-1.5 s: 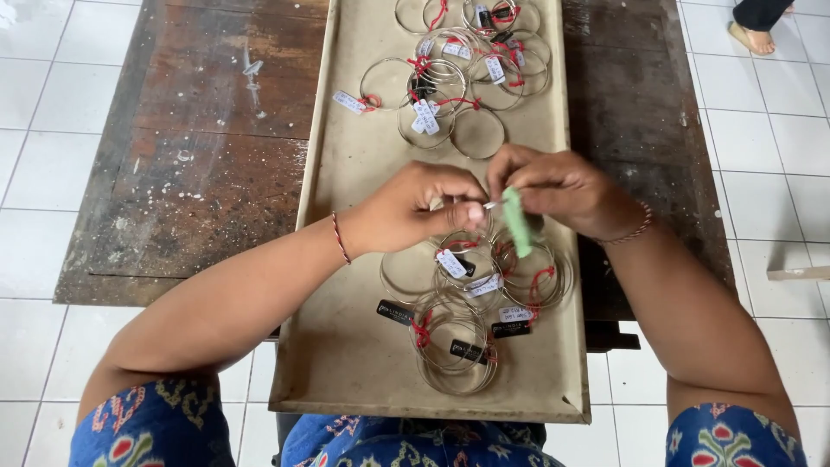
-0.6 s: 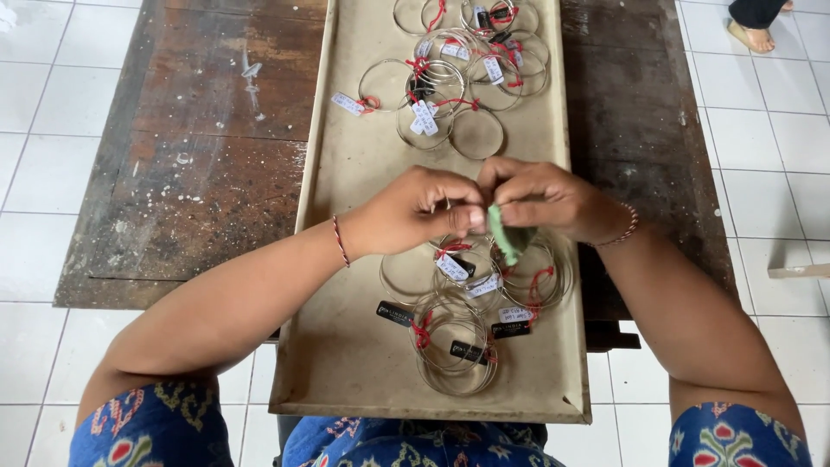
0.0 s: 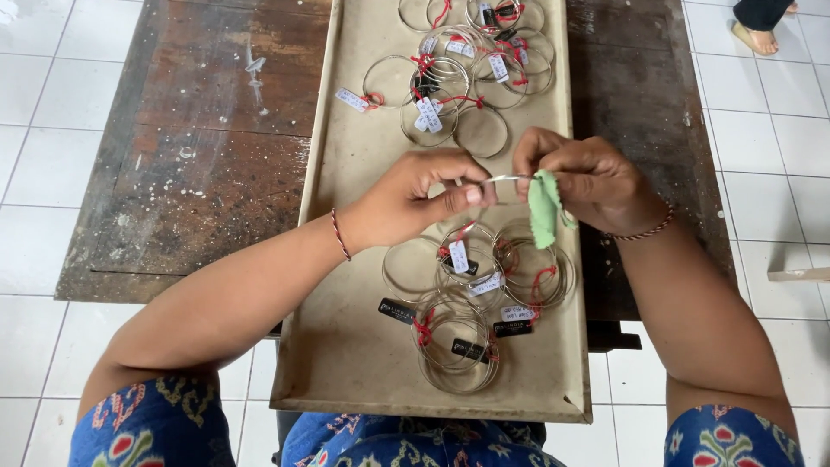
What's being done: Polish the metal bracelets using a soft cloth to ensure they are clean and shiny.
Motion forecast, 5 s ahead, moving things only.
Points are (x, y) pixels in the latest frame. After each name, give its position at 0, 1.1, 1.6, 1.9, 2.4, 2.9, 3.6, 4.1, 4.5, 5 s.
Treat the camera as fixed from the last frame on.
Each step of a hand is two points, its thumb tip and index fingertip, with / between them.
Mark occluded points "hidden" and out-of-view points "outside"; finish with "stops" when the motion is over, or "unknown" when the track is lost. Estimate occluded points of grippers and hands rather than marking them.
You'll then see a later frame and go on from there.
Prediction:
green polishing cloth: (545, 206) (538, 208) (531, 214) (519, 221) (518, 223) (529, 214) (525, 211) (519, 220) (538, 212) (543, 211)
bunch of silver bangles with red string and tags: (490, 198) (493, 205) (490, 209) (484, 221) (483, 222) (486, 209) (488, 213) (485, 215) (495, 210) (495, 213)
left hand: (481, 194)/(490, 200) (484, 196)/(494, 200) (485, 196)/(491, 205) (491, 216)/(489, 222) (490, 216)/(489, 228) (482, 190)/(485, 211) (486, 205)/(491, 214) (483, 200)/(487, 210) (488, 202)/(497, 208) (494, 213)/(497, 215)
right hand: (552, 183)/(543, 203) (542, 185)/(537, 204) (534, 188)/(534, 209) (522, 198)/(521, 222) (519, 202)/(520, 224) (531, 189)/(525, 212) (531, 188)/(526, 212) (522, 197)/(520, 220) (539, 187)/(536, 215) (546, 190)/(540, 214)

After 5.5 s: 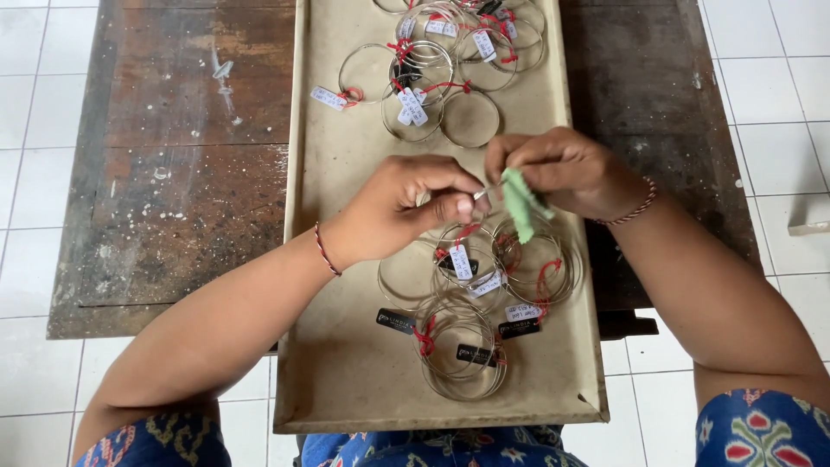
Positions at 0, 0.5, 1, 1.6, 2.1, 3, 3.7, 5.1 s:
green polishing cloth: (521, 202) (505, 214) (504, 206) (513, 196) (530, 179) (534, 180) (504, 210) (517, 206)
bunch of silver bangles with red string and tags: (480, 208) (477, 219) (477, 215) (474, 203) (479, 188) (484, 191) (475, 212) (486, 201)
left hand: (478, 200)/(484, 205) (477, 222)/(483, 223) (480, 225)/(487, 225) (473, 194)/(484, 203) (469, 196)/(478, 197) (469, 191)/(480, 190) (477, 206)/(487, 203) (480, 192)/(492, 194)
right hand: (517, 180)/(516, 206) (499, 187)/(507, 215) (500, 183)/(504, 208) (510, 177)/(508, 203) (536, 151)/(521, 174) (530, 153)/(530, 182) (505, 193)/(497, 217) (520, 188)/(511, 206)

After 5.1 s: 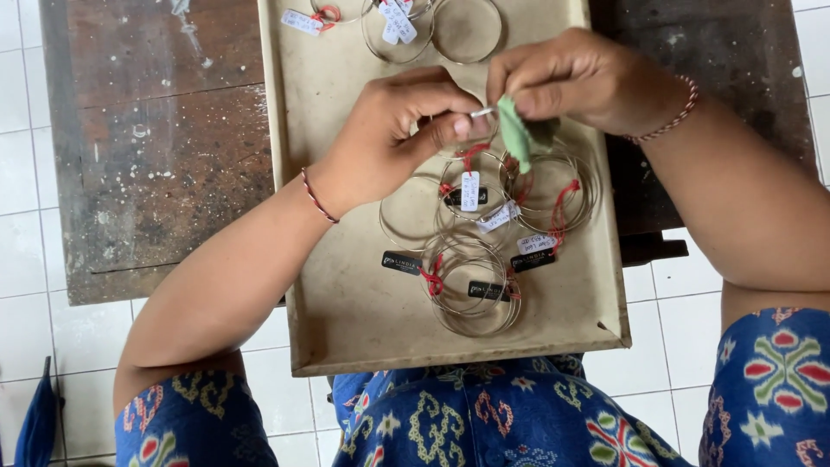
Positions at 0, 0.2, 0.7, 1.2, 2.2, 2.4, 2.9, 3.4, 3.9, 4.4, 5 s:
green polishing cloth: (517, 132) (516, 144) (513, 144) (503, 154) (505, 147) (541, 104) (525, 104) (520, 105) (526, 98) (495, 123) (567, 13)
bunch of silver bangles with red string and tags: (480, 130) (479, 138) (480, 144) (480, 148) (474, 147) (481, 110) (472, 107) (469, 108) (467, 109) (456, 80) (448, 110)
left hand: (468, 118)/(486, 120) (481, 137)/(492, 142) (482, 140)/(493, 144) (474, 136)/(482, 143) (477, 139)/(482, 147) (465, 114)/(479, 124) (456, 110)/(471, 121) (459, 113)/(466, 123) (472, 161)/(468, 122) (440, 80)/(445, 76) (424, 78)/(438, 80)
right hand: (520, 109)/(511, 133) (514, 124)/(504, 149) (512, 126)/(510, 153) (495, 134)/(513, 155) (501, 133)/(513, 159) (553, 69)/(525, 102) (536, 72)/(522, 109) (528, 72)/(513, 102) (534, 65)/(520, 102) (508, 117)/(501, 119) outside

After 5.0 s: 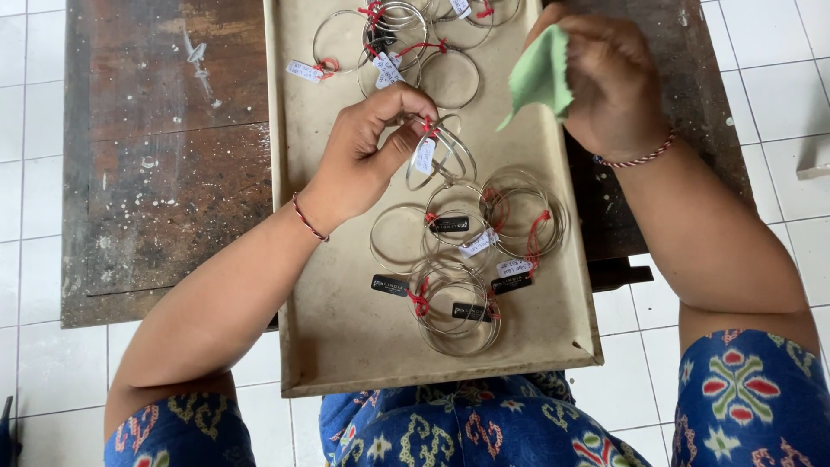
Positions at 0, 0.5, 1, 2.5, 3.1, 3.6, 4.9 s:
green polishing cloth: (539, 74) (472, 159) (484, 172) (471, 178) (470, 175) (467, 173) (482, 155)
bunch of silver bangles with red string and tags: (441, 150) (444, 144) (453, 157) (448, 172) (446, 171) (442, 169) (440, 155)
left hand: (421, 123)/(433, 125) (423, 115)/(432, 120) (445, 140)/(465, 131) (455, 158)/(448, 181) (451, 160)/(443, 181) (448, 155)/(444, 170) (421, 143)/(433, 166)
right hand: (569, 50)/(541, 45) (472, 152)/(464, 153) (475, 153)/(493, 165) (464, 158)/(485, 175) (465, 157)/(486, 170) (457, 155)/(474, 170) (475, 135)/(482, 152)

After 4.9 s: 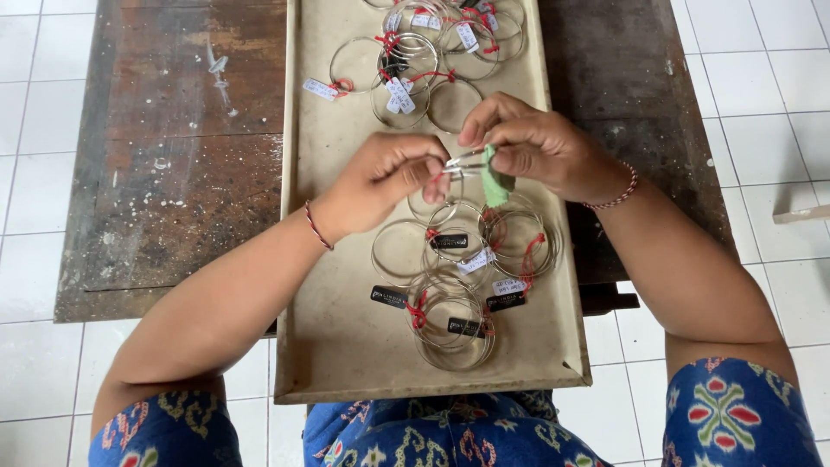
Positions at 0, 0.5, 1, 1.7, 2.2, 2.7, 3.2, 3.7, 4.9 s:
green polishing cloth: (494, 179) (495, 186) (498, 187) (481, 191) (483, 182) (485, 184) (504, 179) (496, 185) (489, 175)
left hand: (439, 164)/(447, 186) (447, 171)/(449, 197) (447, 169)/(450, 195) (460, 182)/(461, 200) (457, 181)/(462, 195) (451, 186)/(454, 204) (445, 165)/(449, 193) (452, 165)/(464, 191) (433, 160)/(438, 180)
right hand: (489, 160)/(494, 176) (494, 172)/(503, 186) (503, 168)/(502, 184) (471, 176)/(479, 195) (480, 170)/(473, 181) (484, 169)/(487, 185) (498, 155)/(509, 178) (474, 177)/(490, 193) (503, 157)/(469, 137)

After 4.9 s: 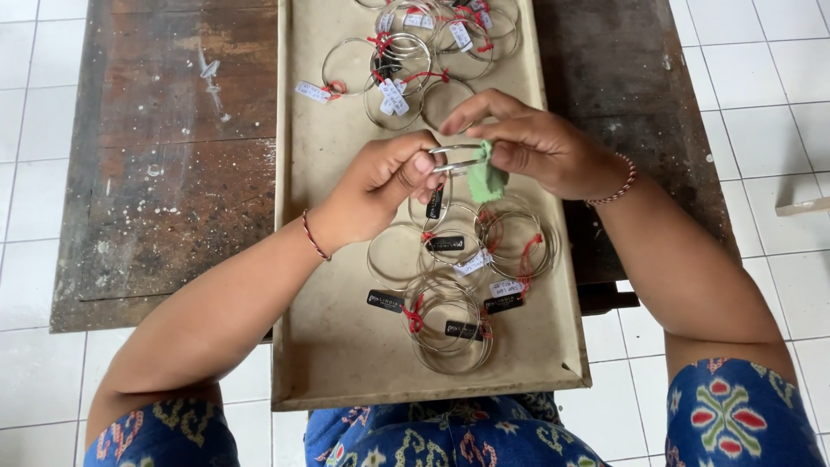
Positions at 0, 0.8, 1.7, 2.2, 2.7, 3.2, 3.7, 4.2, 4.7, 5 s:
green polishing cloth: (485, 175) (470, 191) (482, 175) (488, 181) (490, 177) (489, 178) (486, 174) (485, 175) (476, 180) (485, 169)
bunch of silver bangles with red string and tags: (449, 173) (445, 190) (445, 175) (449, 188) (453, 185) (453, 184) (452, 178) (452, 179) (451, 183) (451, 172)
left hand: (428, 161)/(434, 181) (450, 178)/(448, 200) (431, 154)/(431, 189) (440, 178)/(451, 205) (445, 172)/(449, 200) (443, 172)/(447, 196) (441, 167)/(445, 193) (442, 167)/(448, 192) (447, 170)/(453, 193) (436, 161)/(447, 184)
right hand: (499, 157)/(464, 137) (458, 178)/(479, 190) (479, 165)/(487, 178) (484, 171)/(495, 183) (484, 171)/(499, 183) (489, 174)/(501, 187) (476, 173)/(484, 184) (483, 163)/(479, 184) (473, 172)/(482, 189) (490, 156)/(480, 177)

